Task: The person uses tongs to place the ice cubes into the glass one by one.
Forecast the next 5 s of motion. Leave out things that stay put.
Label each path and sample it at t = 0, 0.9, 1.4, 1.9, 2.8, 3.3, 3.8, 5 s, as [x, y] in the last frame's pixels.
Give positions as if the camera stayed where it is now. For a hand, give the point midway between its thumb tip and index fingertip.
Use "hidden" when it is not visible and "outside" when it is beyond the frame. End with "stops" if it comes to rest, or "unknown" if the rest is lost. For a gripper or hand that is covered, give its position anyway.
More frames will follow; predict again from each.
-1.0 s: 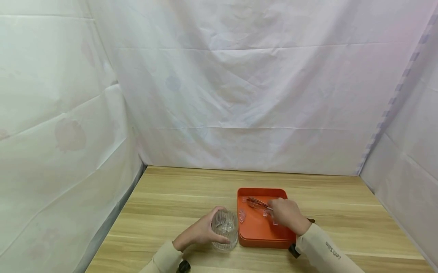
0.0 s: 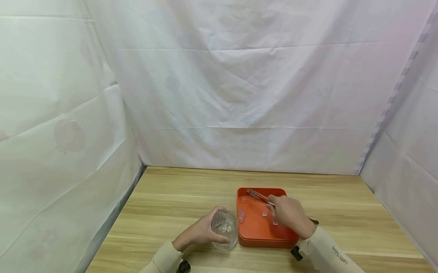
metal tongs: [265, 199] [265, 197] [262, 195] [258, 195] [246, 198] [244, 200] [244, 201] [261, 197]
clear ice cube: [250, 193] [250, 189] [246, 186] [241, 187] [226, 191] [224, 192] hidden hidden
right hand: [270, 210] [272, 208] [270, 206] [263, 207] [250, 210] [249, 211] [247, 213] [264, 199]

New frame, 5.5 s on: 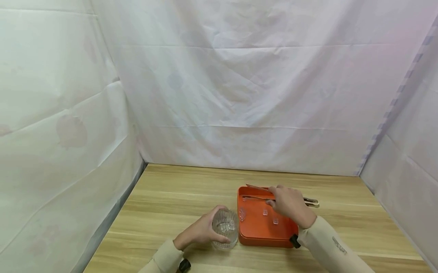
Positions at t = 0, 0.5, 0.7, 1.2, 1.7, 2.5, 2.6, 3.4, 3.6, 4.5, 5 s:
clear ice cube: [244, 199] [244, 199] [244, 199] [245, 196] [247, 200] [248, 191] [248, 191] [252, 186] [253, 185] [251, 185] [248, 186]
right hand: [268, 200] [266, 200] [264, 200] [264, 206] [266, 211] [268, 205] [268, 205] [275, 204] stops

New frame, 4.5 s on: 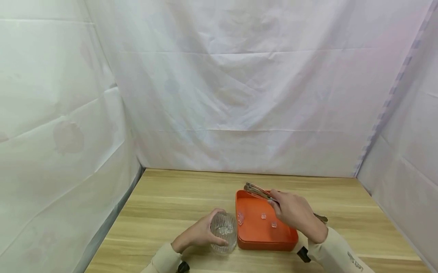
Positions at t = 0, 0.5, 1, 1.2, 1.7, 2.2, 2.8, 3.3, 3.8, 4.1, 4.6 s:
metal tongs: [264, 195] [263, 196] [256, 198] [252, 199] [246, 204] [243, 206] [243, 207] [247, 204] [266, 204] [269, 213] [268, 219]
clear ice cube: [248, 187] [245, 188] [236, 191] [232, 194] [224, 199] [222, 201] [221, 212] [251, 220] stops
right hand: [273, 206] [270, 206] [262, 210] [259, 212] [253, 216] [250, 218] [250, 219] [254, 217] [271, 214] [274, 223] [274, 229]

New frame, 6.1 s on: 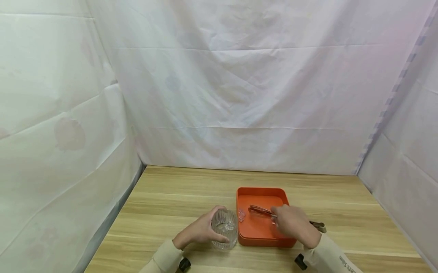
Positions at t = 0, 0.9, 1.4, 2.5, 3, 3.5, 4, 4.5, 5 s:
metal tongs: [268, 213] [264, 198] [260, 197] [246, 202] [244, 204] [251, 201] [261, 198] [262, 206] [261, 211]
clear ice cube: [253, 209] [247, 192] [241, 188] [226, 196] [224, 199] hidden hidden hidden hidden
right hand: [275, 224] [272, 210] [265, 208] [251, 214] [251, 216] [255, 213] [265, 204] [264, 211] [266, 219]

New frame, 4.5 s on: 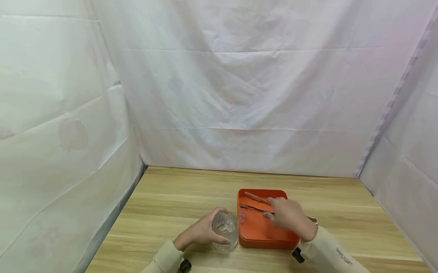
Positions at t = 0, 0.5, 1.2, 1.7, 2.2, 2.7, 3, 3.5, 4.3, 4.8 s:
metal tongs: [264, 207] [262, 212] [265, 215] [262, 214] [262, 212] [268, 203] [269, 201] [270, 201] [271, 199] [265, 198]
clear ice cube: [244, 216] [244, 216] [244, 216] [244, 216] [247, 210] [252, 196] [253, 193] [254, 192] [254, 191] [247, 189]
right hand: [265, 213] [267, 220] [271, 223] [267, 223] [268, 222] [273, 213] [275, 212] [276, 212] [276, 210] [270, 209]

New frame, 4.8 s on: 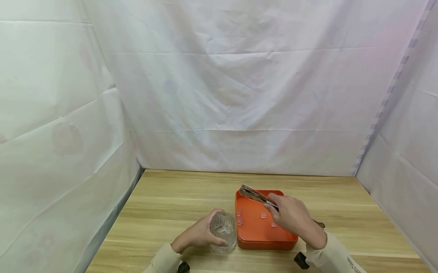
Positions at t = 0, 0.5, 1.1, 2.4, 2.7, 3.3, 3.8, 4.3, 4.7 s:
metal tongs: [262, 199] [255, 200] [248, 206] [251, 206] [256, 202] [260, 203] [263, 204] [261, 212] [260, 213]
clear ice cube: [244, 190] [235, 192] [226, 200] hidden hidden hidden hidden hidden hidden
right hand: [267, 210] [259, 211] [251, 217] [252, 215] [258, 210] [262, 208] [265, 211] [263, 216] [261, 216]

